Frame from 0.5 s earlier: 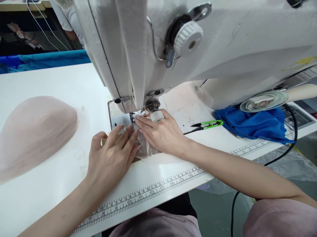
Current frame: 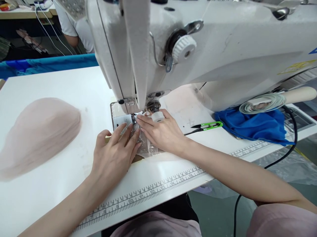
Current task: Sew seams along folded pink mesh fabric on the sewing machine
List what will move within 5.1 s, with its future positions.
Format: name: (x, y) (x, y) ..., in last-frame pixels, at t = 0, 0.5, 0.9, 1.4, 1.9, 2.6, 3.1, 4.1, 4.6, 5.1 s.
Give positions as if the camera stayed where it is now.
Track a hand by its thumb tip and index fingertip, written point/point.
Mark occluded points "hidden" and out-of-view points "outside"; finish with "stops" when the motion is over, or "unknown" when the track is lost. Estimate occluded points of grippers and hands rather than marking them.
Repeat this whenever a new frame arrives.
sheer pink mesh fabric piece: (145, 142) (143, 142) (145, 140) (144, 135) (144, 129) (141, 137) (141, 139) (139, 131) stops
left hand: (136, 141)/(141, 129) (135, 141)/(139, 128) (135, 142)/(142, 130) (137, 136)/(140, 136) (138, 131)/(139, 130) (138, 137)/(140, 142) (133, 147)/(142, 140) (130, 140)/(138, 132) stops
right hand: (144, 127)/(139, 122) (145, 126)/(138, 120) (146, 130)/(141, 126) (154, 133)/(151, 137) (149, 125)/(144, 127) (142, 133)/(147, 136) (150, 136)/(149, 141) (148, 128)/(140, 128) (144, 133)/(140, 131) (144, 133)/(138, 130)

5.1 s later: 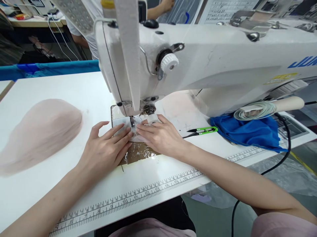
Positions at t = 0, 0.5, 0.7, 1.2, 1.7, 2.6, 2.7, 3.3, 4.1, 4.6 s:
sheer pink mesh fabric piece: (135, 132) (135, 130) (134, 130) (135, 130) (141, 138) (131, 131) (132, 133) (134, 133) (132, 131) (132, 131)
left hand: (127, 142)/(135, 135) (127, 139)/(135, 131) (127, 138)/(135, 130) (128, 139)/(136, 130) (127, 142)/(129, 130) (129, 137)/(133, 127) (130, 138)/(133, 129) (138, 145)/(134, 128) (132, 149)/(135, 134) (128, 144)/(134, 137)
right hand: (141, 135)/(136, 132) (141, 132)/(137, 129) (140, 131)/(137, 129) (138, 134)/(136, 126) (154, 126)/(142, 122) (144, 141)/(135, 142) (144, 137)/(137, 140) (147, 131)/(137, 125) (148, 132)/(137, 129) (140, 134)/(137, 139)

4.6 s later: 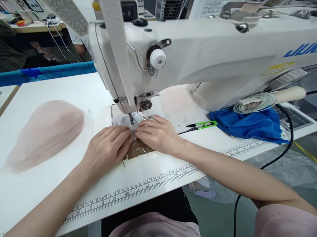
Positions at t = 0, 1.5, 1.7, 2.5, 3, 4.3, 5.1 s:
left hand: (128, 140)/(133, 133) (131, 131)/(131, 134) (132, 131)/(132, 133) (129, 142)/(137, 133) (128, 141)/(137, 133) (130, 144)/(137, 135) (129, 141)/(134, 133)
right hand: (139, 131)/(136, 136) (133, 128)/(134, 129) (132, 127)/(134, 129) (140, 135)/(138, 139) (141, 134)/(138, 139) (143, 130)/(136, 132) (144, 127)/(135, 129)

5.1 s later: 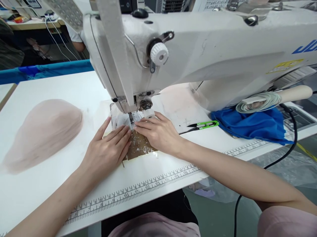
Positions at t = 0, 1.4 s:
sheer pink mesh fabric piece: (130, 122) (117, 150)
left hand: (129, 141)/(134, 133) (107, 140)/(108, 147)
right hand: (144, 127)/(135, 129) (124, 157)/(115, 133)

